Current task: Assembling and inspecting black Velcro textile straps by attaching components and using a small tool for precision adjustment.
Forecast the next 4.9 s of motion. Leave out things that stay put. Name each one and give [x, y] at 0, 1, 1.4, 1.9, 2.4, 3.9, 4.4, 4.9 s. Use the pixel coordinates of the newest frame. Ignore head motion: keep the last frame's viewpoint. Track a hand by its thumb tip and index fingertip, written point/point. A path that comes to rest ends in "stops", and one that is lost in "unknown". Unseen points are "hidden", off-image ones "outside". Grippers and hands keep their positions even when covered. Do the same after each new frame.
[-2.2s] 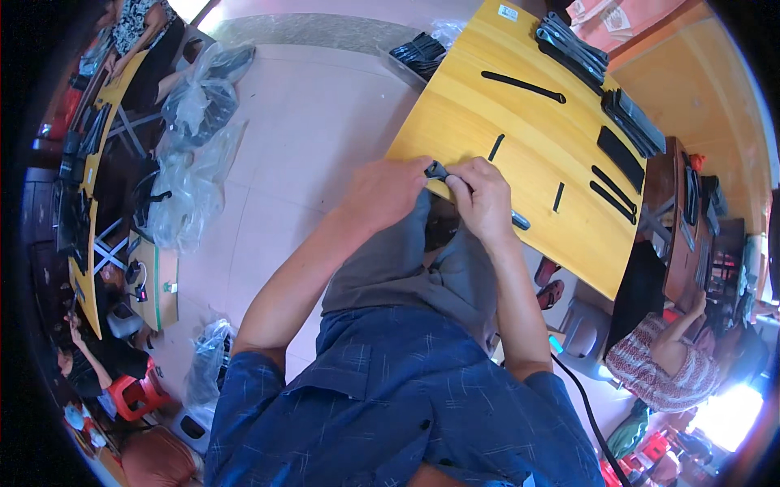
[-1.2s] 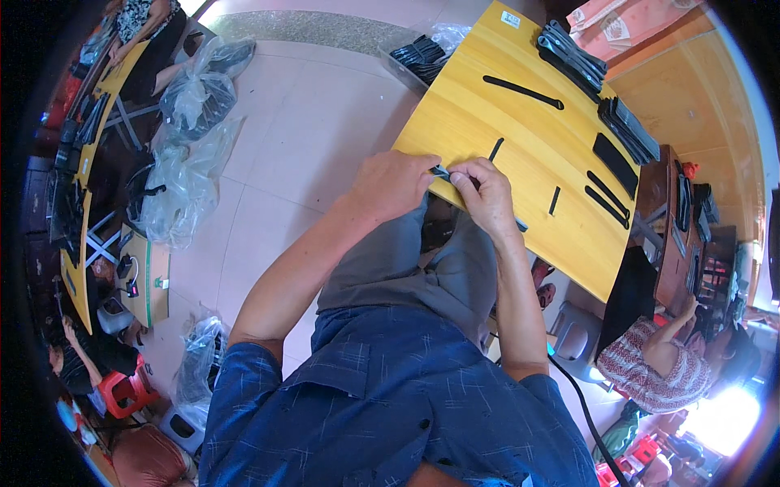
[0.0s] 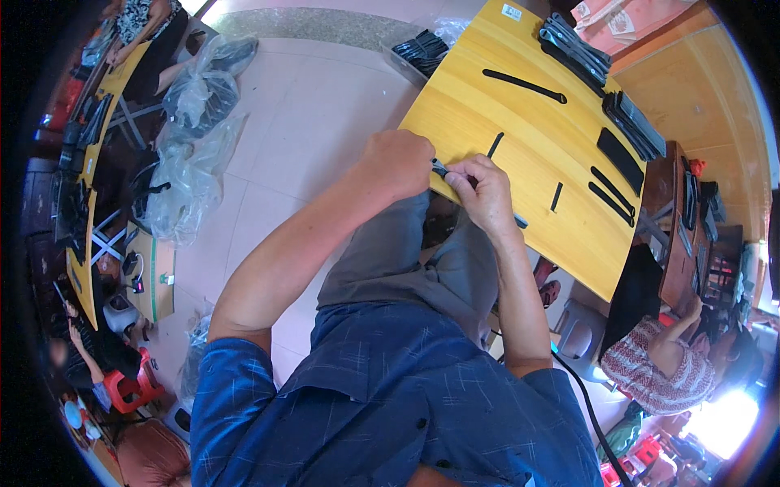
stack of gray Velcro straps: [444, 172] [447, 178] [444, 177] [444, 177] [444, 179] [501, 200] [469, 191] [461, 205]
small yellow-handled tool: hidden hidden [421, 172] hidden hidden [422, 175] [447, 178] [447, 191]
left hand: [423, 166]/[418, 165] [376, 145]/[383, 128] [417, 176]/[420, 167] [416, 173]/[427, 164] [417, 169]/[426, 167] [445, 182]/[420, 184] [464, 190]/[451, 204] [459, 205]/[448, 218]
right hand: [449, 177]/[452, 173] [452, 182]/[455, 179] [452, 180]/[454, 176] [453, 182]/[455, 177] [451, 185]/[454, 178] [448, 168]/[450, 169] [477, 182]/[472, 184] [467, 214]/[475, 219]

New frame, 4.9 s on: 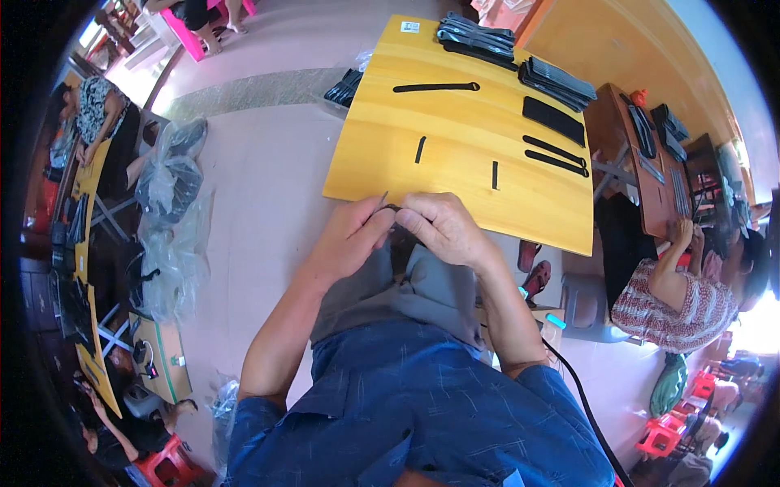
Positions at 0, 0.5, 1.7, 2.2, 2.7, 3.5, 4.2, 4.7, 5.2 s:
stack of gray Velcro straps: [394, 212] [402, 187] [299, 221] [331, 232] [385, 231] [390, 238] [394, 231] [398, 200] [408, 194]
gray Velcro strap with logo: hidden [485, 163] [475, 119] [463, 104] stops
small yellow-handled tool: [378, 205] [340, 255] [257, 284] [285, 289] [330, 286] [334, 290] [335, 281] [357, 247] [345, 205]
left hand: [391, 212]/[388, 227] [334, 196]/[345, 210] [236, 246]/[249, 258] [273, 242]/[281, 257] [332, 233]/[337, 248] [337, 236]/[343, 253] [338, 227]/[346, 243] [365, 193]/[373, 210] [350, 210]/[358, 209]
right hand: [398, 217]/[412, 221] [537, 148]/[523, 162] [424, 121]/[432, 121] [450, 101]/[452, 100] outside unknown

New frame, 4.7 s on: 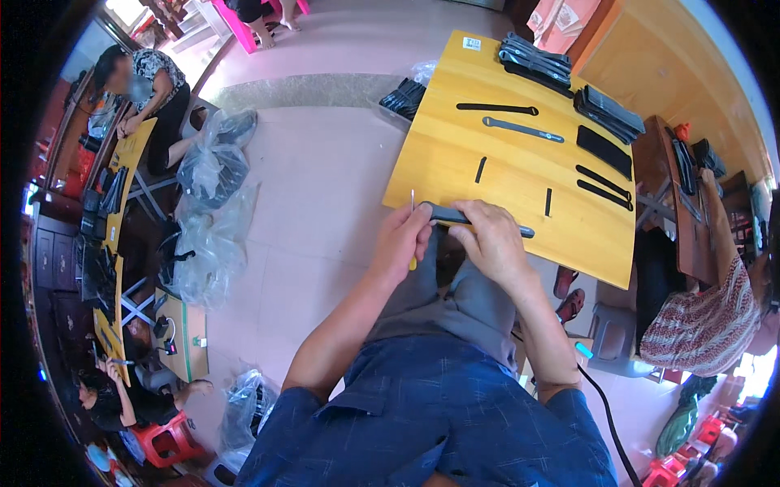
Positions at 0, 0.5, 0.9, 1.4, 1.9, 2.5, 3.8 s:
small yellow-handled tool: [412, 258] [403, 215] [421, 210] hidden hidden hidden hidden
left hand: [426, 206]/[431, 223] [407, 220]/[415, 220] [417, 226]/[421, 209] [430, 230]/[434, 214] [431, 229]/[439, 217] [435, 227]/[441, 219] [422, 226]/[416, 209]
right hand: [455, 228]/[459, 209] [459, 212]/[458, 201] [457, 217]/[456, 208] stops

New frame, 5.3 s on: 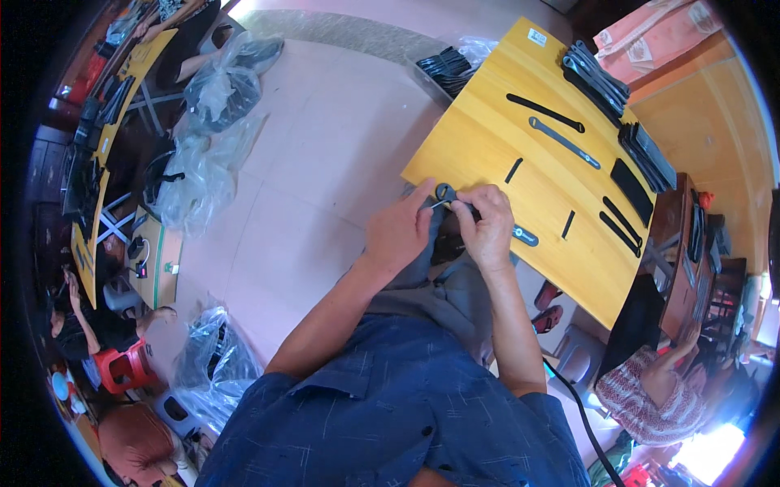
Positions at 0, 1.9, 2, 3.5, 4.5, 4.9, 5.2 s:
stack of gray Velcro straps: [472, 209] [507, 236] [508, 236] [465, 308] [453, 129] [477, 64] [502, 70]
small yellow-handled tool: [434, 205] [431, 197] [430, 197] hidden [381, 155] [418, 106] [448, 100]
left hand: [426, 212]/[430, 180] [415, 201]/[425, 191] [414, 201]/[422, 192] [449, 234]/[434, 259] [378, 108]/[386, 127] [418, 60]/[428, 74] [458, 61]/[461, 74]
right hand: [459, 204]/[463, 198] [447, 189]/[451, 188] [448, 188]/[452, 187] [458, 242]/[459, 254] [649, 336]/[640, 335] [643, 346]/[636, 342] [643, 338]/[635, 333]

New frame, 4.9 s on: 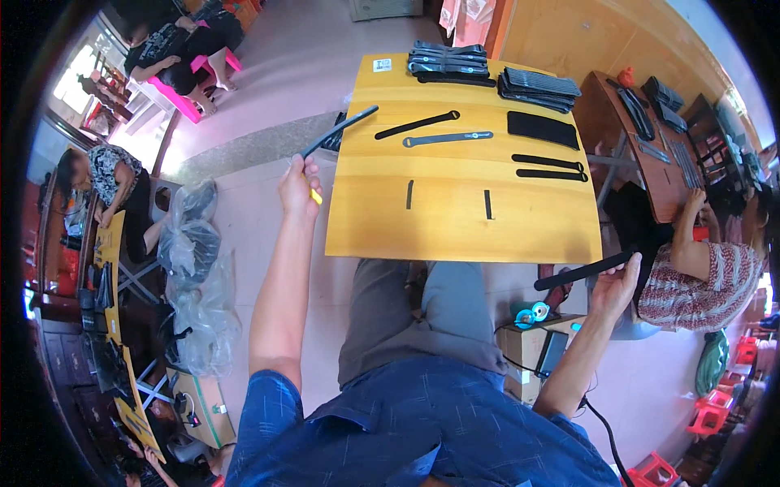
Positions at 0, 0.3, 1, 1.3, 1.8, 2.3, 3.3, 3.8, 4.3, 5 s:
stack of gray Velcro straps: [336, 129] [364, 116] [381, 104] [383, 101] [377, 105] stops
gray Velcro strap with black back: [585, 270] [575, 270] [564, 277] [555, 279] [475, 283] [457, 306] [440, 294] [443, 196] stops
small yellow-handled tool: [313, 192] [338, 171] [373, 118] [373, 122] [351, 131] stops
left hand: [295, 156]/[309, 162] [330, 133]/[339, 141] [364, 130]/[368, 123] [365, 131]/[368, 120] [473, 255]/[477, 247] [447, 285]/[449, 288] [393, 281]/[395, 285] [394, 194]/[392, 203] stops
right hand: [639, 255]/[629, 256] [632, 248]/[620, 250] [621, 249]/[608, 252] [610, 246]/[597, 248] [521, 229]/[509, 244] [478, 283]/[441, 287] [481, 303]/[482, 304] [496, 197]/[495, 206] [497, 189]/[496, 192] [498, 194]/[500, 197]

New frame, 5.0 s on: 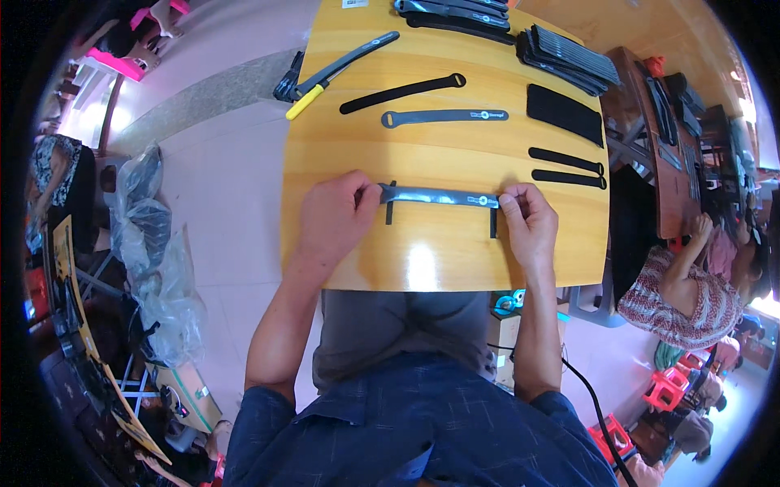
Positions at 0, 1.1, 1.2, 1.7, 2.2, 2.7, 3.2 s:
left hand: [375, 188]/[367, 195] [376, 189]/[367, 195] [376, 189]/[366, 196] [379, 191]/[367, 198] [380, 189]/[365, 195] [406, 212]/[402, 169] [421, 238]/[406, 176]
right hand: [504, 195]/[507, 197] [502, 196]/[506, 199] [503, 196]/[506, 199] [503, 195]/[507, 199] [501, 193]/[507, 197] [480, 206]/[498, 174] [447, 230]/[462, 184]

